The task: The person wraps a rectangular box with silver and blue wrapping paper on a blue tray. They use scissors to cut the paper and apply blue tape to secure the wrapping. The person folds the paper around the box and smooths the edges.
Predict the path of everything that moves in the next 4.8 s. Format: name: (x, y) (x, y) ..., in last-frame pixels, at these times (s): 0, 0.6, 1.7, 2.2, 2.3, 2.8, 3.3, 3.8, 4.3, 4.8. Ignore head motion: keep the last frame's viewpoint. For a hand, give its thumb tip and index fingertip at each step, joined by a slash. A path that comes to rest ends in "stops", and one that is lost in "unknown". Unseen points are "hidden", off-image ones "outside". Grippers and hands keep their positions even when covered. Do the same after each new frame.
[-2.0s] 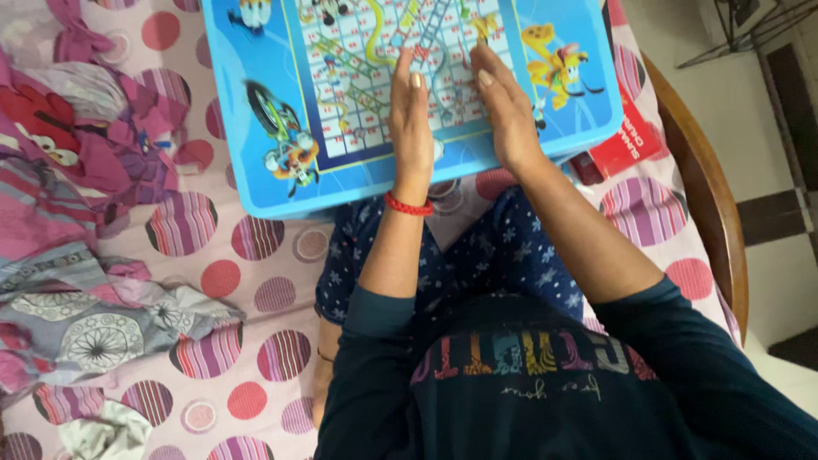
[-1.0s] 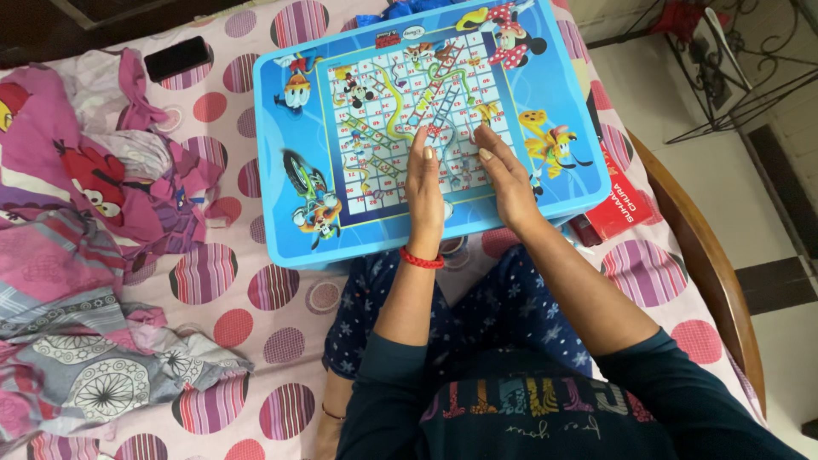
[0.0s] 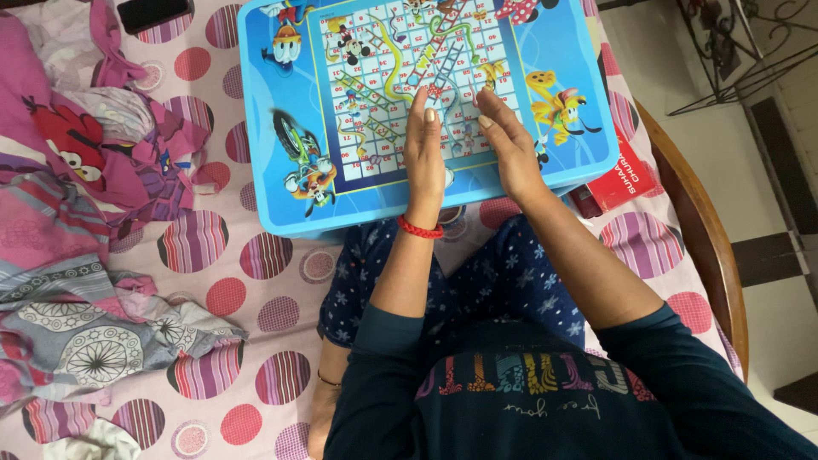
black and orange microphone box: hidden hidden (397, 226) (382, 308) (374, 310) (391, 117) (392, 114) (398, 116) (394, 103) (395, 96)
left hand: (428, 113)/(422, 86) (479, 254)/(475, 242) (368, 199)/(381, 199) (314, 360)/(324, 301) (297, 359)/(309, 296) (342, 133)/(349, 113) (386, 173)/(362, 132) (388, 150)/(385, 111) (429, 147)/(418, 111) (399, 175)/(394, 144)
right hand: (485, 123)/(485, 93) (514, 138)/(510, 113) (459, 246)/(450, 228) (527, 193)/(517, 179) (521, 193)/(509, 178) (455, 98)/(445, 78) (446, 119)/(450, 81) (455, 113)/(454, 91) (450, 74)/(448, 74) (459, 91)/(459, 56)

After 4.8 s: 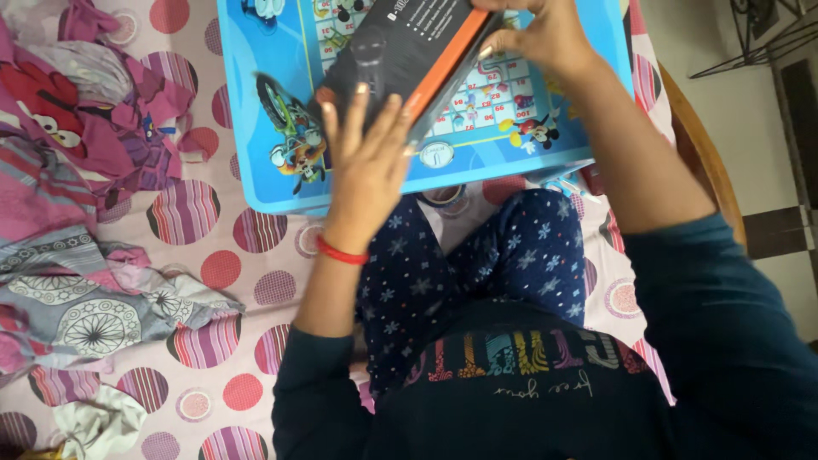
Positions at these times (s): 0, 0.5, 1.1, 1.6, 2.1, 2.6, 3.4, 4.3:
blue cartoon board-game tray: (422, 79) (411, 78) (333, 75) (405, 96) (398, 174) (405, 174) (440, 152) (440, 152)
black and orange microphone box: (406, 57) (376, 54) (376, 54) (376, 54) (376, 54) (376, 54) (409, 188) (354, 206)
silver and blue foil wrapping sheet: hidden hidden hidden hidden outside outside (514, 96) (497, 130)
left hand: (408, 146)/(404, 110) (244, 101)/(197, 101) (192, 166)/(185, 171) (215, 180)/(199, 186) (257, 176)/(203, 166) (271, 182)/(221, 177) (387, 267)/(370, 189) (443, 93)/(419, 76)
right hand: (478, 45)/(480, 3) (550, 32)/outside (488, 62)/(502, 34) (609, 25)/(606, 50) (567, 16)/(572, 19) (498, 126)/(503, 96) (508, 164)/(490, 137) (455, 153)/(485, 137)

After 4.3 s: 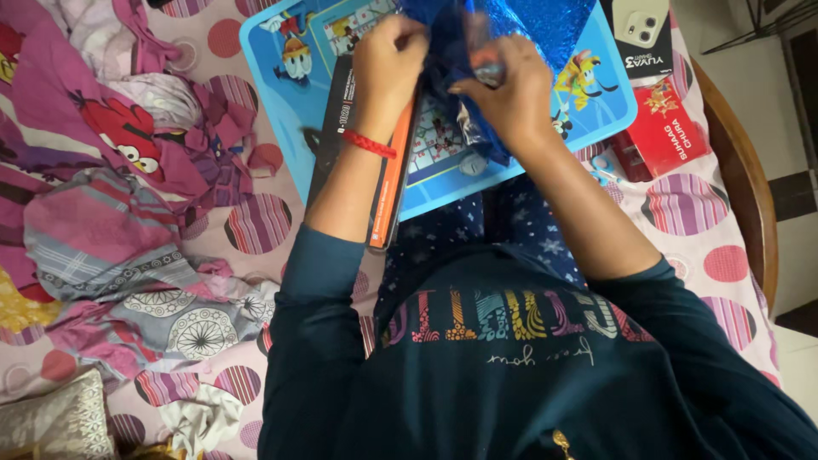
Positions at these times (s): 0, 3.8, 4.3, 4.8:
black and orange microphone box: (364, 153) (364, 153) (364, 153) (357, 193)
silver and blue foil wrapping sheet: (498, 51) hidden (451, 117) (469, 113)
blue foil wrapping sheet: hidden (145, 135) (176, 151) (176, 151)
left hand: (436, 22)/(412, 13) (82, 234)/(35, 252) (157, 226)/(71, 236) (407, 221)/(319, 196)

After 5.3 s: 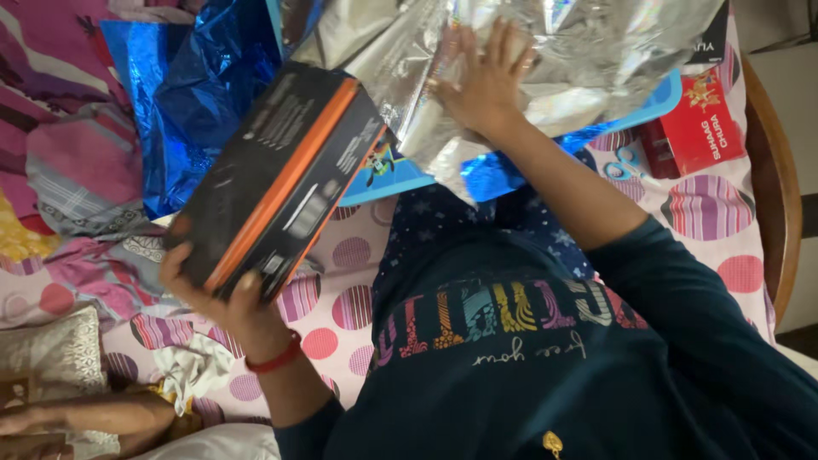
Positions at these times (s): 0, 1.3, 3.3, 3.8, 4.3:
black and orange microphone box: (281, 181) (507, 63) (512, 41) (496, 54) (498, 47)
silver and blue foil wrapping sheet: (498, 77) (476, 73) (450, 43) (455, 51) (445, 55)
left hand: (255, 269)/(191, 243) (448, 131)/(429, 60) (459, 98)/(445, 94) (535, 95)/(529, 40) (457, 69)/(415, 24)
right hand: (432, 83)/(471, 23) (619, 22)/(614, 30) unknown

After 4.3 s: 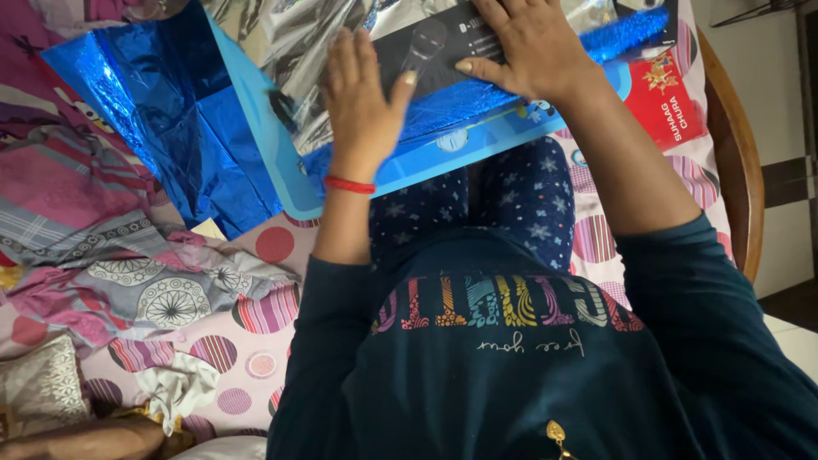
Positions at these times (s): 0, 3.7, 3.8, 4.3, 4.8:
black and orange microphone box: (447, 54) (522, 79) (522, 87) (558, 100) (545, 89)
silver and blue foil wrapping sheet: (396, 64) (398, 56) (402, 64) (381, 80) (363, 81)
left hand: (408, 79)/(361, 36) outside outside outside outside

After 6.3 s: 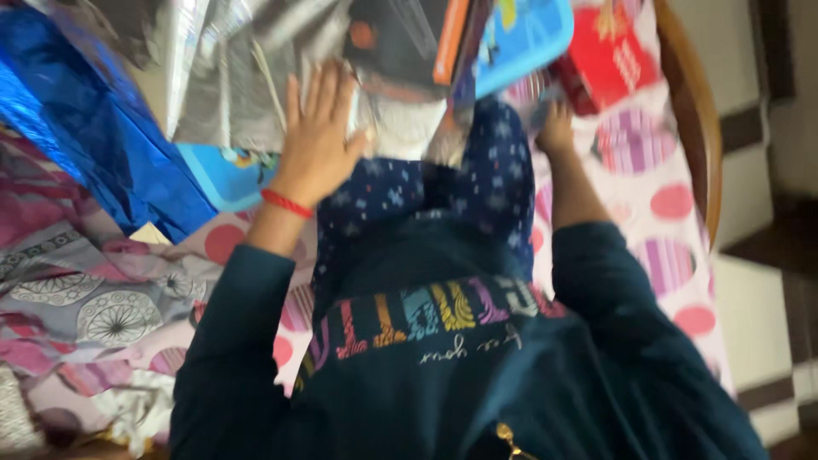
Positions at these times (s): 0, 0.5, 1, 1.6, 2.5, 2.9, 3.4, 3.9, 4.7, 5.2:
blue cartoon board-game tray: (358, 77) (358, 77) (358, 77) (358, 77) (470, 83) (466, 84) (517, 84) stops
blue-handled scissors: (543, 109) (612, 53) (326, 80) (273, 112) (204, 66) (271, 112) (254, 103) (355, 147) outside outside
left hand: (367, 135)/(346, 69) (356, 120)/(350, 86) (327, 101)/(328, 67) (290, 119)/(260, 84) (225, 69)/(190, 50) (287, 97)/(251, 86) (282, 97)/(232, 65) (362, 160)/(367, 163) outside unknown
right hand: (536, 124)/(554, 86) (593, 70)/(591, 75) (361, 92)/(367, 76) (478, 49)/(515, 3) (673, 107)/(687, 118) (598, 161)/(625, 157) (677, 155)/(719, 143) (419, 170)/(400, 163) (604, 110)/(639, 86) (578, 108)/(610, 66)

